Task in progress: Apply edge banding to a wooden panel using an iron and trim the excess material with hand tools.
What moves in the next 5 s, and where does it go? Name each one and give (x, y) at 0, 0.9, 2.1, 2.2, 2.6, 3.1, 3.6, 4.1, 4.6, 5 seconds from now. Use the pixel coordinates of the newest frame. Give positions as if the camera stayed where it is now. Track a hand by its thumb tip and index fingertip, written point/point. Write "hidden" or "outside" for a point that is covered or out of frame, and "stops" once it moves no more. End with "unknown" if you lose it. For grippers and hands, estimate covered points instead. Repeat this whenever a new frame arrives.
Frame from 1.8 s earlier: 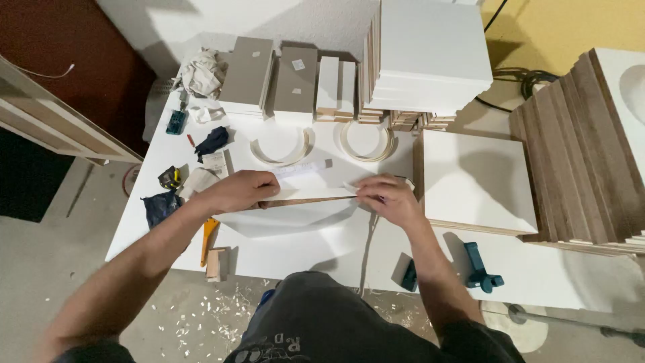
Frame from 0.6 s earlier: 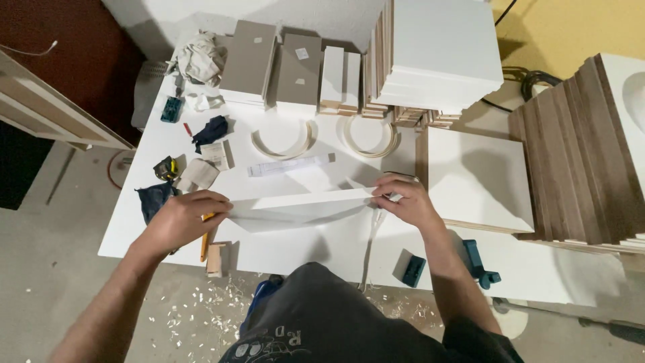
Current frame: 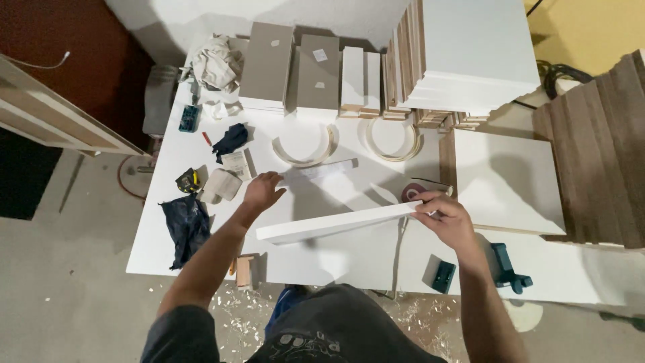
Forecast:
white wooden panel: (338, 229) (334, 232) (347, 233) (351, 231) (360, 232) (347, 237) (348, 233) (359, 232) stops
white edge banding strip: (339, 220) (335, 217) (345, 217) (350, 215) (359, 216) (340, 221) (342, 216) (337, 217) (335, 220) (338, 215)
printed paper strip: (317, 170) (344, 181) (358, 205) (360, 204) (366, 205) (346, 206) (346, 202) (337, 199) (332, 197) (345, 191)
purple and white clothes iron: (421, 194) (421, 194) (421, 194) (421, 194) (421, 194) (421, 194) (421, 194) (421, 194) (441, 193) (489, 214)
left hand: (284, 190)/(283, 178) (290, 172)/(293, 174) (324, 223)/(328, 221) (327, 223)/(328, 224) (336, 223)/(339, 227) (298, 232)/(301, 230) (319, 231)/(315, 221) (357, 216)/(358, 218) stops
right hand: (413, 215)/(416, 209) (412, 213)/(416, 208) (413, 206)/(416, 200) (417, 209)/(418, 203) (431, 210)/(435, 196) (419, 217)/(420, 212) (414, 211)/(418, 208) (467, 218)/(469, 217) (433, 205)/(433, 211) (495, 208)/(505, 203)

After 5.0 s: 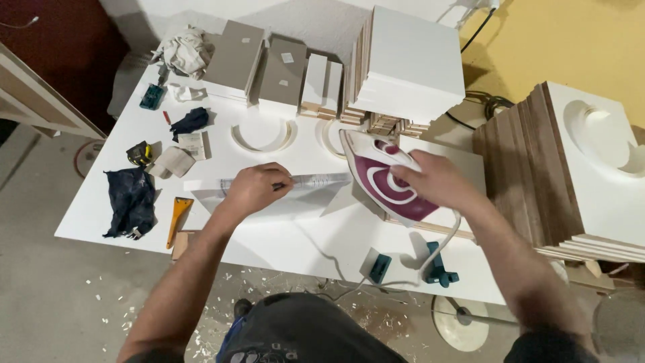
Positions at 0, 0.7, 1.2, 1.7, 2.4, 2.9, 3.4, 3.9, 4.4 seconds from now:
white wooden panel: (282, 204) (273, 202) (241, 207) (249, 213) (277, 205) (261, 205) (260, 207) (240, 213) (237, 206)
white edge banding strip: (267, 183) (266, 183) (233, 185) (205, 186) (269, 183) (251, 183) (218, 187) hidden hidden
printed paper strip: (294, 183) (299, 186) (278, 188) (278, 188) (278, 188) (278, 188) (278, 188) (246, 185) (263, 184)
purple and white clothes iron: (388, 179) (341, 174) (288, 175) (221, 183) (354, 171) (310, 174) (244, 184) (194, 192) (209, 184)
left hand: (289, 187)/(287, 187) (290, 187)/(289, 187) (202, 180)/(189, 168) (205, 181)/(197, 171) (221, 180)/(195, 168) (206, 194)/(182, 197) (233, 200)/(227, 201) (199, 199)/(201, 206) (208, 200)/(205, 196)
right hand: (389, 171)/(404, 174) (335, 163)/(362, 160) (295, 166)/(323, 162) (238, 172)/(272, 166) (346, 163)/(372, 164) (309, 161)/(336, 162) (261, 168)/(288, 165) (216, 169)/(247, 169) (234, 169)/(266, 166)

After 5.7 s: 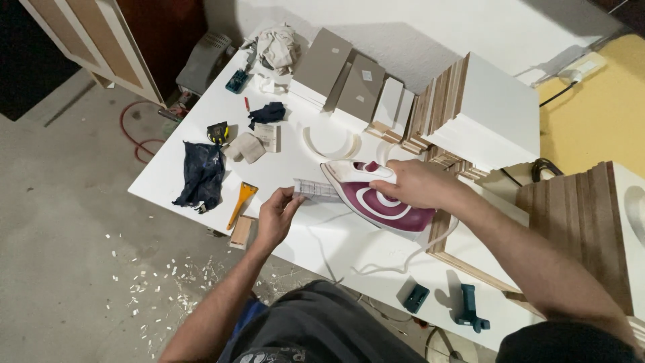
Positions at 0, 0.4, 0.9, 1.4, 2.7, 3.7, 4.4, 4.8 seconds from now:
white wooden panel: (322, 212) (325, 219) (323, 222) (328, 225) (348, 217) (346, 214) stops
printed paper strip: (314, 189) (302, 196) (300, 198) hidden (352, 201) (360, 203) (354, 171) (299, 140)
purple and white clothes iron: (378, 196) (334, 191) (334, 193) (337, 192) (478, 213) (502, 216) (430, 220) (425, 223)
left hand: (300, 200)/(297, 194) (301, 200)/(298, 194) (301, 201)/(298, 196) (298, 201)/(286, 198) (339, 189)/(329, 205) (340, 191)/(332, 208) (334, 157)/(326, 166) (266, 157)/(261, 161)
right hand: (375, 184)/(396, 185) (329, 179)/(350, 176) (328, 182)/(350, 179) (326, 183)/(346, 179) (457, 201)/(469, 202) (490, 204)/(498, 221) (412, 234)/(420, 238) (406, 234)/(415, 237)

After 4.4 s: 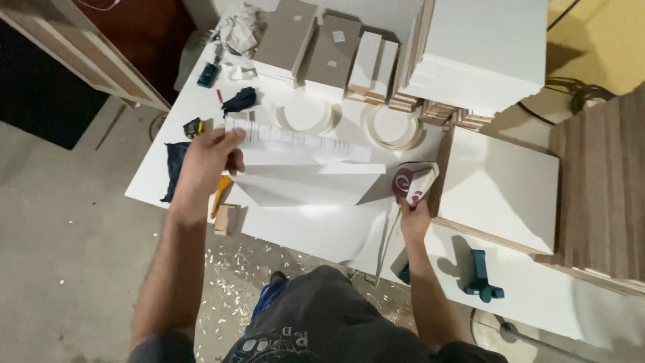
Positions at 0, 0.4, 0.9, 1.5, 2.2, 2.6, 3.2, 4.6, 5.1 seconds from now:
white wooden panel: (310, 185) (310, 185) (310, 185) (310, 185) (306, 185) (304, 185) (306, 201) (303, 187) (309, 196)
white edge banding strip: (310, 168) (310, 168) (310, 168) (310, 168) (303, 173) (277, 174) (262, 176) (290, 177) (266, 183)
printed paper strip: (300, 142) (273, 120) stops
small wooden block: (226, 219) (226, 219) (217, 223) (306, 239) (366, 165) (276, 164) (238, 176) (290, 181) (238, 178)
left hand: (243, 131)/(242, 142) (232, 143)/(233, 148) (235, 219)/(223, 208) (296, 272)/(298, 233) (269, 184)/(256, 175) (270, 186)/(259, 178) (275, 188)/(267, 181) (270, 191)/(259, 181) (279, 194)/(272, 188)
right hand: (404, 200)/(414, 203) (398, 201)/(409, 203) (315, 249)/(322, 245) (303, 254)/(306, 225) (363, 183)/(374, 161) (276, 184)/(278, 163) (245, 191)/(241, 161) (292, 196)/(288, 166) (233, 193)/(240, 168)

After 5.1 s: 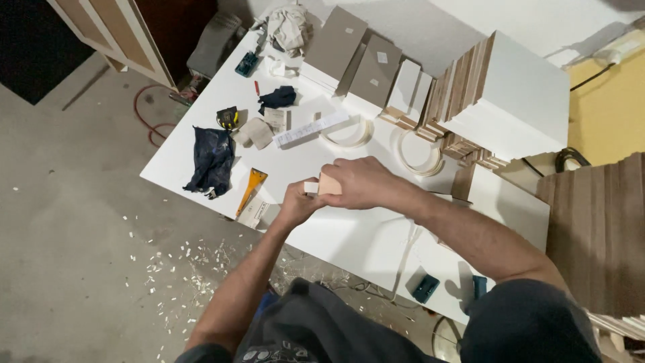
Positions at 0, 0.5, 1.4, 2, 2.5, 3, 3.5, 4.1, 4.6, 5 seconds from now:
white wooden panel: (348, 207) (371, 202) (354, 206) (364, 202) (357, 200) (355, 201) (367, 205) (381, 208) (384, 208) (388, 207)
white edge banding strip: (311, 188) (370, 192) (323, 188) (364, 192) (353, 190) (350, 191) (365, 189) (382, 190) (381, 191) (388, 192)
small wooden block: (329, 185) (433, 194) (348, 190) (410, 195) (458, 266) (450, 276) stops
teal end cutter with knob: (479, 288) (479, 288) (479, 288) (479, 288) (479, 288) (493, 302) (447, 286) (329, 214) (316, 194) (316, 188)
left hand: (332, 201)/(325, 194) (334, 201)/(323, 192) (332, 200)/(321, 191) (330, 203)/(319, 192) (314, 195)/(305, 185) (306, 193)/(301, 188) (326, 199)/(315, 187) (311, 197)/(308, 182) (312, 199)/(311, 186) (302, 200)/(308, 188)
right hand: (324, 199)/(324, 174) (430, 207)/(431, 189) (350, 207)/(347, 183) (408, 212)/(407, 188) (456, 260)/(455, 269) (482, 288)/(476, 279) (457, 290)/(451, 274) (330, 220)/(338, 205) (324, 202)/(329, 190) (329, 202)/(333, 184)

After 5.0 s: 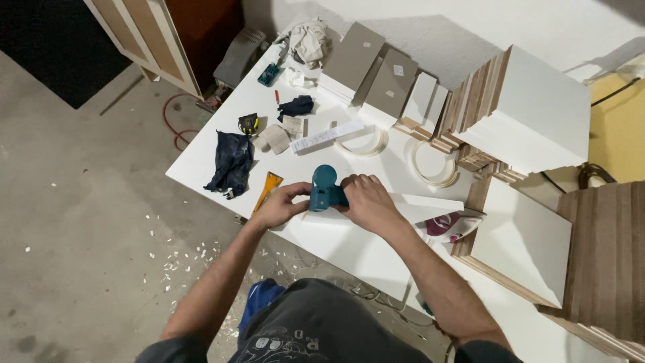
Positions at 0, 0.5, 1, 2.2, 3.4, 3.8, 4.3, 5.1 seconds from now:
white wooden panel: (398, 213) (399, 211) (399, 211) (385, 214) (377, 212) (370, 213) stops
white edge banding strip: (398, 199) (399, 198) (399, 198) (390, 202) (378, 196) stops
teal end cutter with knob: (328, 191) (327, 187) (316, 194) (435, 160) (466, 200) (463, 203) (471, 209) (489, 320)
left hand: (314, 202)/(320, 191) (332, 168)/(313, 166) (312, 200)/(289, 180) (447, 162)/(438, 146) (431, 211)/(426, 188) (430, 211)/(426, 193) (433, 222)/(448, 187) (419, 214)/(435, 193)
right hand: (340, 206)/(345, 188) (338, 205)/(341, 189) (324, 217)/(341, 179) (427, 217)/(433, 223) (421, 213)/(436, 225) (485, 196)/(455, 193) (456, 196)/(447, 189) (484, 344)/(494, 330)

